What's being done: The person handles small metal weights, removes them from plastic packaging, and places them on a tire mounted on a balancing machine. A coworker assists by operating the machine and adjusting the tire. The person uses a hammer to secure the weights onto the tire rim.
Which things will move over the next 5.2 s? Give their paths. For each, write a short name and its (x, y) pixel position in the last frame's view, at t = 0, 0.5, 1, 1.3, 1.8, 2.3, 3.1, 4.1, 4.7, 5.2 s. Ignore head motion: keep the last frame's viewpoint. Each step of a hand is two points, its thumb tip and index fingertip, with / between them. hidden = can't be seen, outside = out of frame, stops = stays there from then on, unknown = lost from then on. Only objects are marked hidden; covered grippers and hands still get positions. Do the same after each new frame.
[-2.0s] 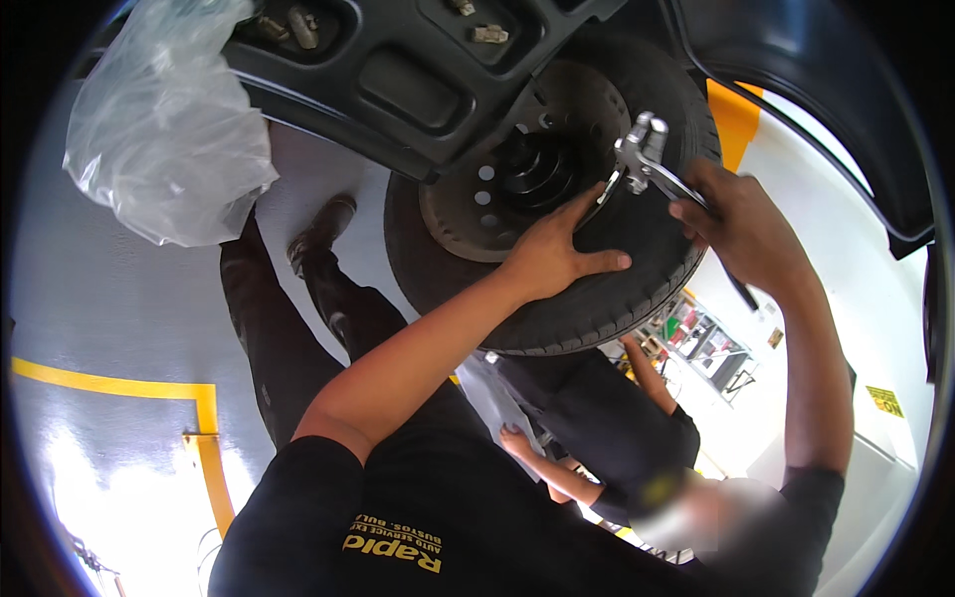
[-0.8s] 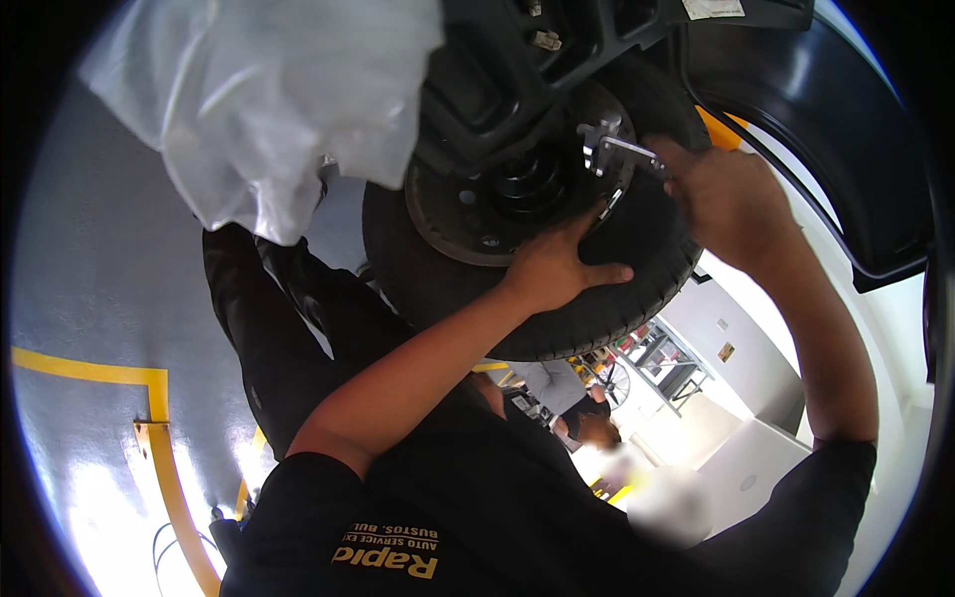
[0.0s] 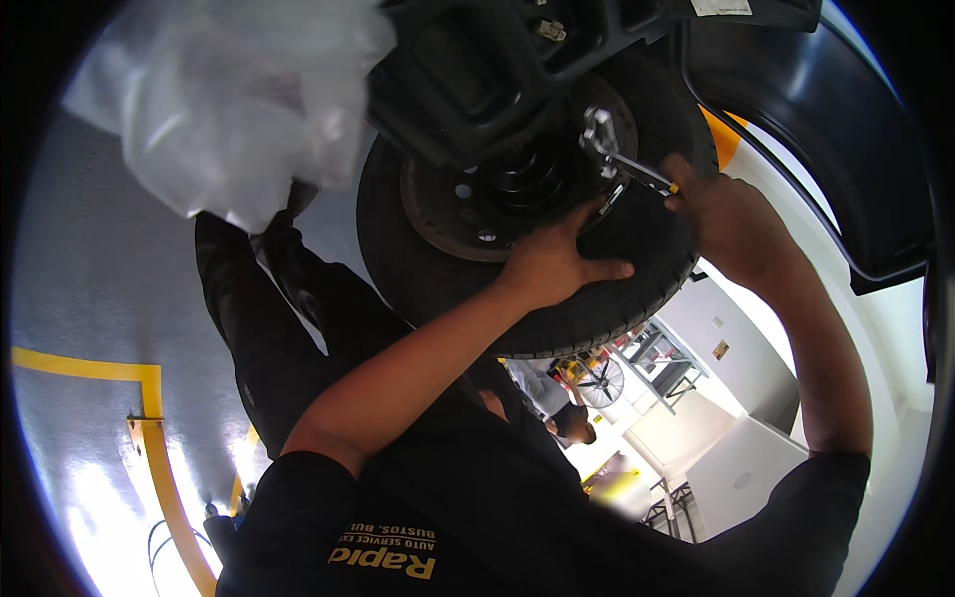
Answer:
wheel weight hammer pliers: (654, 179) (655, 179) (645, 157) (649, 160) (646, 189) (634, 154) (655, 147) (675, 179) (644, 377) (402, 455)
black tire on steel rim: (534, 191) (535, 189) (534, 195) (535, 193) (536, 188) (536, 187) (539, 181) (541, 179) (531, 176) (518, 153)
left hand: (631, 276)/(592, 199) (631, 272)/(594, 196) (630, 272)/(592, 197) (630, 272)/(594, 196) (628, 274)/(594, 198) (624, 271)/(591, 201) (622, 267)/(589, 196) (631, 247)/(594, 179) (577, 184)/(546, 143) unknown
right hand: (678, 206)/(673, 180) (691, 209)/(667, 162) (687, 205)/(667, 162) (683, 188)/(665, 157) (678, 196)/(662, 169) (677, 191)/(655, 157) (692, 181)/(676, 140) (707, 234)/(702, 185) (641, 402)/(644, 365) (390, 487)/(397, 443)

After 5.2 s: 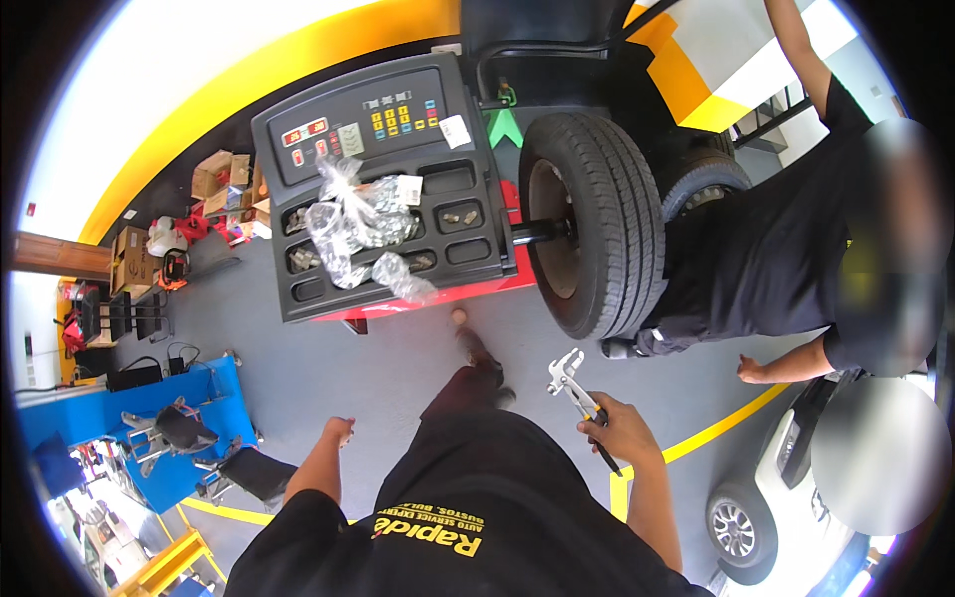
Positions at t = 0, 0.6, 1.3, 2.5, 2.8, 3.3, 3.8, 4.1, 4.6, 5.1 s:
wheel weight hammer pliers: (586, 406) (535, 480) (507, 507) (476, 521) (462, 531) (445, 534) (436, 519) (423, 529) (414, 530) (413, 527)
left hand: (355, 418)/(351, 427) (345, 356)/(348, 359) (322, 391)/(324, 392) (324, 385)/(327, 385) (311, 421)/(318, 416) (304, 419)/(300, 418) (289, 415)/(292, 413) (287, 418)/(290, 416) (292, 404)/(295, 399) (286, 410)/(294, 405)
right hand: (582, 427)/(587, 403) (520, 497)/(536, 475) (492, 517)/(495, 510) (462, 528)/(462, 528) (448, 536)/(447, 537) (433, 539)/(432, 540) (424, 528)/(421, 523) (410, 537)/(412, 537) (399, 535)/(400, 536) (393, 537)/(395, 536)

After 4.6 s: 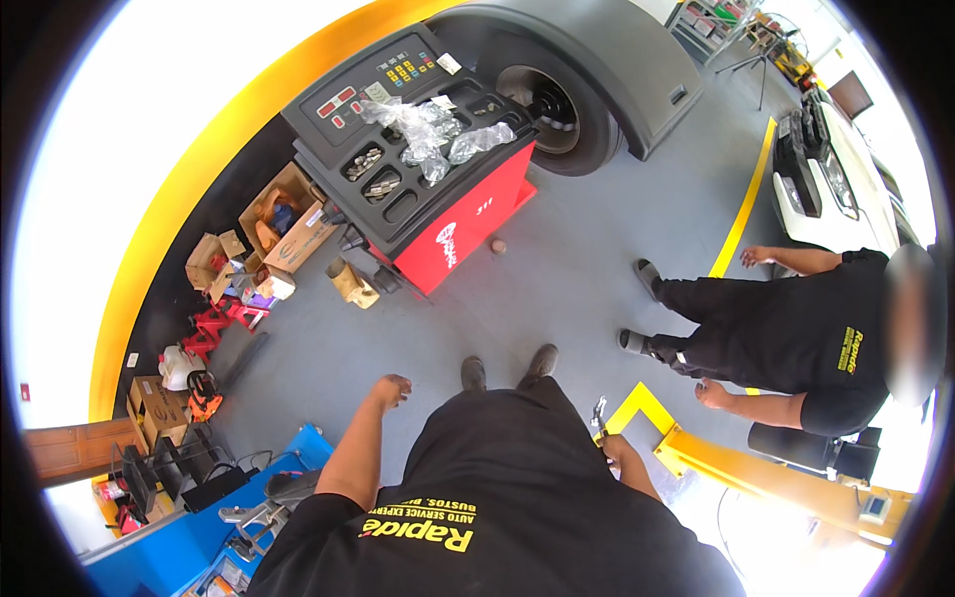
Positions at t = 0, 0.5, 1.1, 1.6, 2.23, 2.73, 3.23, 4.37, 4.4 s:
left hand: (412, 386)/(411, 385) (409, 400)/(412, 394) (412, 405)/(416, 396) (409, 406)/(416, 396) (408, 404)/(416, 394) (409, 404)/(417, 395) stops

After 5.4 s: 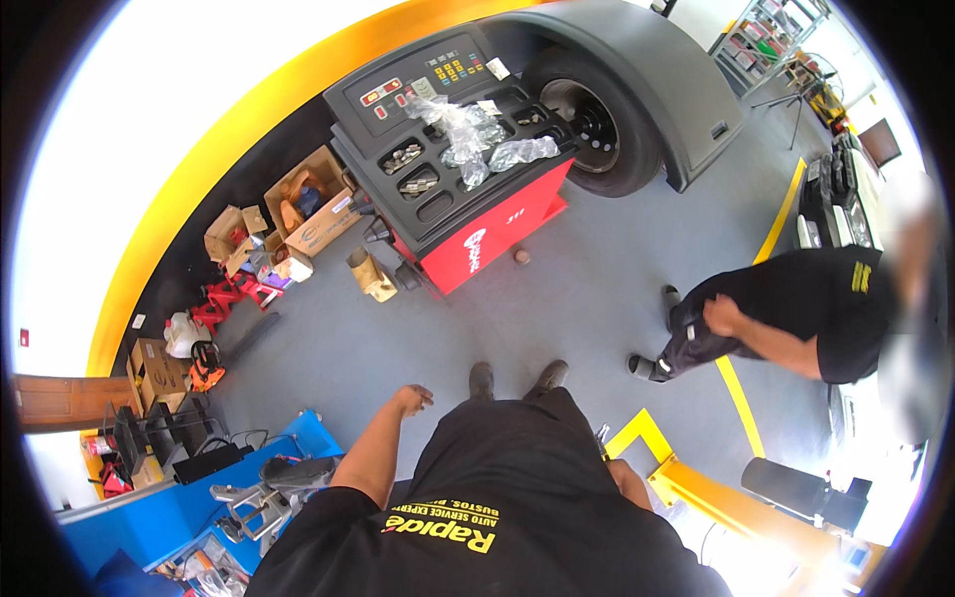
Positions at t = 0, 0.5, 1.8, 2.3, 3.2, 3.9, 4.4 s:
wheel weight hammer pliers: (603, 443) (634, 432) (705, 191) (590, 134) (509, 115) (527, 114) (527, 114)
left hand: (420, 406)/(432, 395) (432, 384)/(440, 379) (543, 262)/(542, 261) (579, 331)/(579, 331) (540, 342)/(539, 342) (572, 227)/(568, 230) (590, 161)/(585, 164)
right hand: (597, 467)/(593, 467) (621, 445)/(619, 447) (707, 221)/(700, 223) (602, 161)/(593, 149) (514, 150)/(524, 129) (650, 202)/(643, 199) (703, 190)/(697, 188)

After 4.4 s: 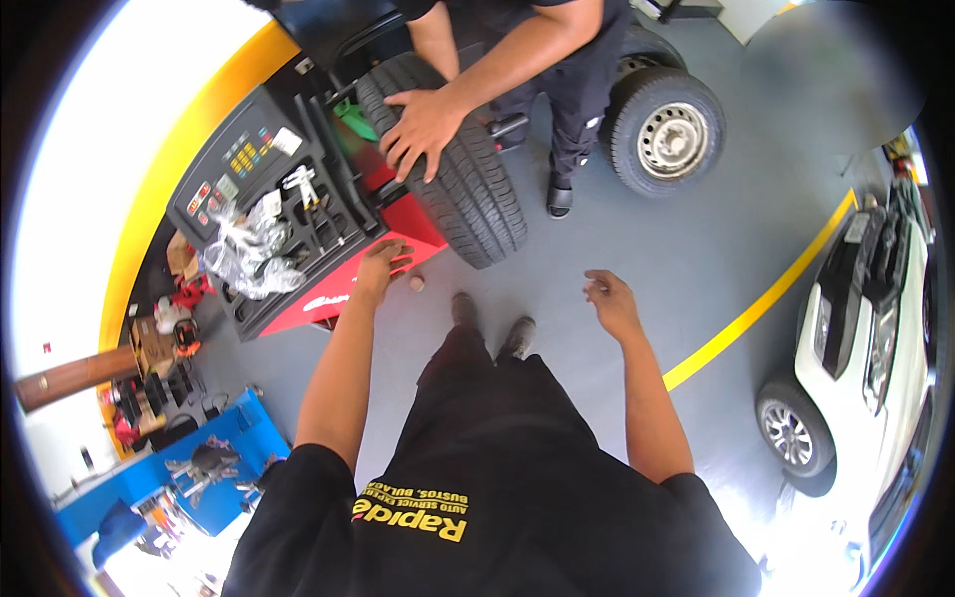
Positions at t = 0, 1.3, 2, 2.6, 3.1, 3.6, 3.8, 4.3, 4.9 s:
black quick-release wing nut: (504, 131) (504, 131) (504, 131) (504, 131) (504, 131) (488, 139) (476, 141) stops
left hand: (396, 245)/(403, 240) (420, 320)/(422, 321) (373, 227)/(384, 233) (377, 212)/(389, 221) (369, 197)/(388, 197) (369, 187)/(401, 185) (370, 184)/(405, 182) (395, 165)/(421, 172) (381, 196)/(407, 201)
right hand: (589, 286)/(587, 276) (574, 269)/(572, 267) (509, 204)/(510, 204) (520, 181)/(518, 197) (476, 183)/(481, 200) (500, 143)/(483, 163) (467, 109)/(471, 136) (479, 174)/(488, 174) (456, 151)/(462, 161)

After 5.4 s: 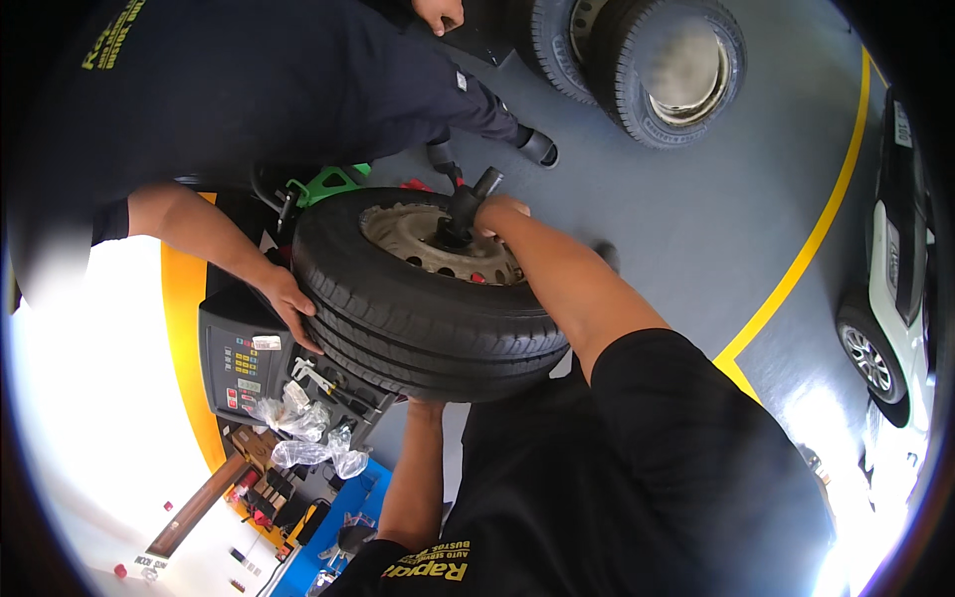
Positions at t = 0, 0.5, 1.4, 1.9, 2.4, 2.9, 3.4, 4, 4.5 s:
black tire on steel rim: (430, 291) (431, 289) (431, 248) (426, 259) (432, 278) (428, 280) (442, 276) (453, 242) (469, 210)
black quick-release wing nut: (469, 204) (573, 124) (287, 387) (281, 393) stops
left hand: (403, 342)/(432, 324) (405, 331)/(433, 307) (429, 291)/(450, 265) (424, 299)/(442, 275) (410, 319)/(436, 293) (386, 320)/(408, 296) (382, 318)/(405, 291) unknown
right hand: (492, 227)/(494, 231) (602, 160)/(612, 165) (318, 381)/(285, 366) (330, 405)/(315, 388) (495, 239)/(509, 243) (447, 254)/(471, 246) (445, 245)/(467, 244) (489, 212)/(503, 222) (516, 179)/(521, 196)

